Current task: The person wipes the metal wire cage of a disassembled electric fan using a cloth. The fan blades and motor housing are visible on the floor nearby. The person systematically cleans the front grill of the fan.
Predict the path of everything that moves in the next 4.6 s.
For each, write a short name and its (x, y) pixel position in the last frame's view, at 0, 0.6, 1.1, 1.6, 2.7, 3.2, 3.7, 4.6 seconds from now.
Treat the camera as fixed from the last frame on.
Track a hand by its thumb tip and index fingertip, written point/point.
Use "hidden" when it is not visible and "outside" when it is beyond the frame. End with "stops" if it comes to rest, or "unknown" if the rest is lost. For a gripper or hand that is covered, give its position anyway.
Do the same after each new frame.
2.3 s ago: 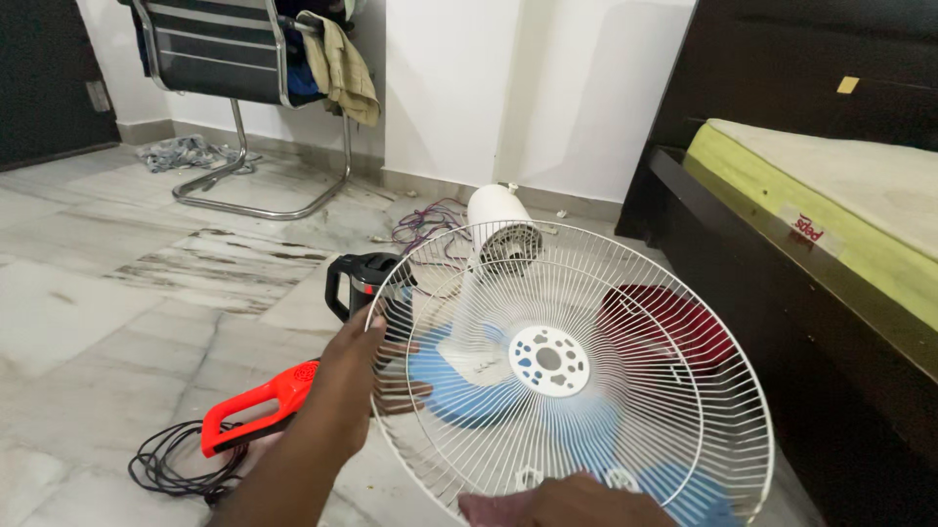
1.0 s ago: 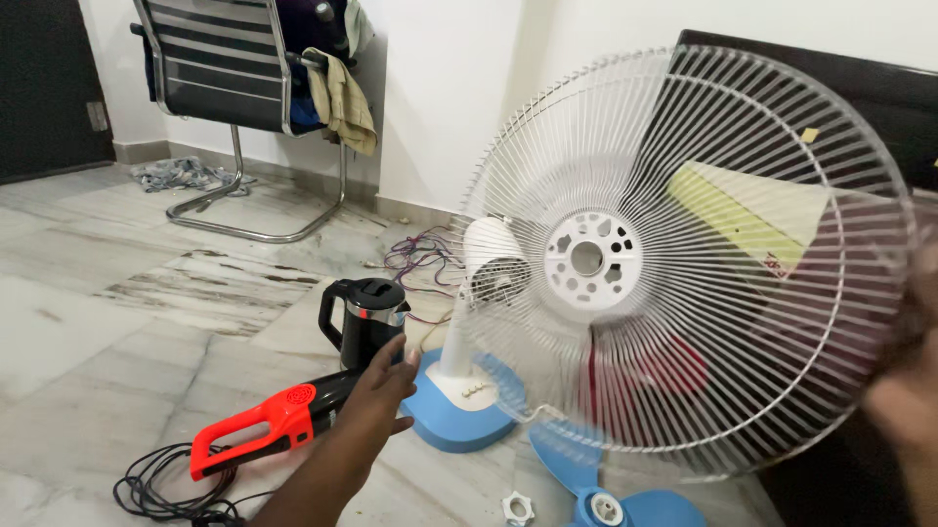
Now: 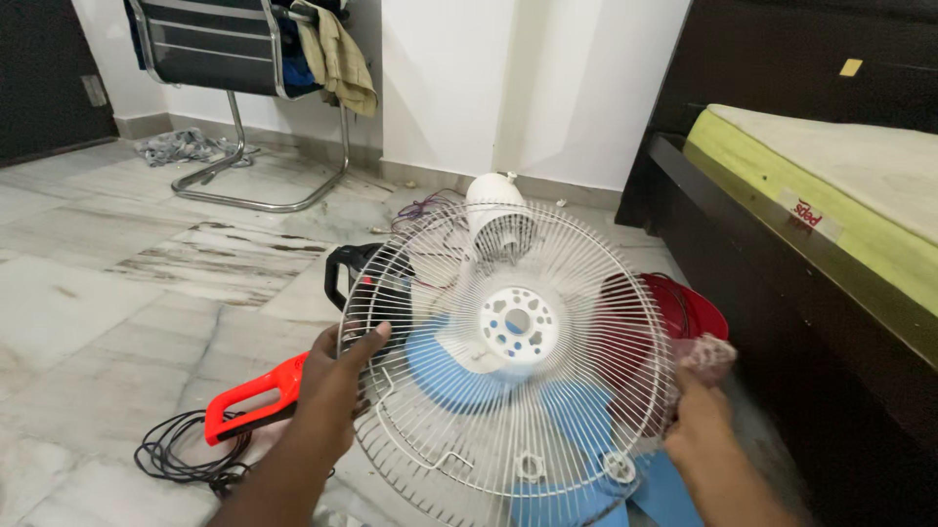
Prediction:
white wire fan grill: (506, 359) (514, 380) (511, 370) (484, 392) (495, 403) (512, 393) (494, 385) (506, 382)
maroon cloth: (695, 363) (705, 367) (543, 337) (564, 366) (554, 393) (547, 383) (574, 296) (496, 405)
left hand: (385, 329)/(371, 325) (375, 341)/(376, 337) (391, 323)/(373, 312) (441, 352)/(395, 321) (433, 368)/(370, 311) (445, 344)/(390, 307) (433, 360)/(372, 311) (440, 366)/(387, 311)
right hand: (683, 368)/(675, 360) (702, 364)/(699, 358) (530, 366)/(523, 351) (572, 383)/(559, 347) (568, 380)/(566, 359) (556, 366)/(555, 355) (566, 328)/(567, 316) (495, 424)/(485, 412)

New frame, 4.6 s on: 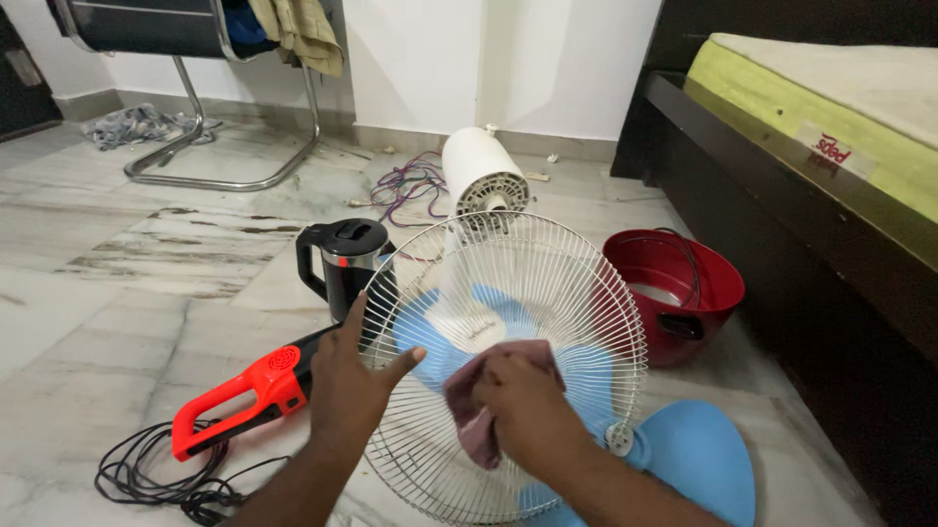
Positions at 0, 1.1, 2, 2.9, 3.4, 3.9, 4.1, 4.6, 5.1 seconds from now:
maroon cloth: (491, 392) (499, 382) (533, 401) (514, 330) (488, 374) (464, 430) (460, 392) (487, 358) (498, 344)
left hand: (425, 354)/(360, 296) (422, 354)/(360, 296) (422, 355)/(360, 296) (421, 353)/(352, 306) (426, 356)/(344, 304) (426, 362)/(345, 313) (427, 378)/(349, 301) stops
right hand: (491, 414)/(480, 401) (517, 398)/(516, 382) (533, 372)/(517, 366) (527, 366)/(526, 322) (505, 386)/(500, 361) (488, 449)/(460, 417) (477, 403)/(462, 384) (517, 387)/(500, 358) (518, 388)/(507, 358)

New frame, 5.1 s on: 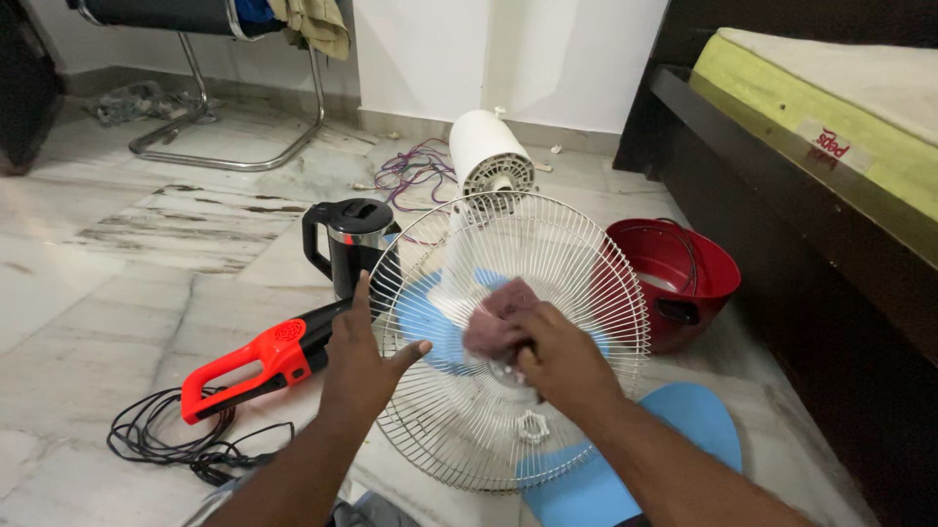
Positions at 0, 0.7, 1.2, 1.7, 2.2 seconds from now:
maroon cloth: (498, 321) (491, 319) (524, 313) (494, 386) (528, 305)
right hand: (517, 362)/(507, 334) (497, 352)/(491, 322) (541, 345)/(539, 314) (500, 390)/(495, 342) (520, 334)/(531, 296)

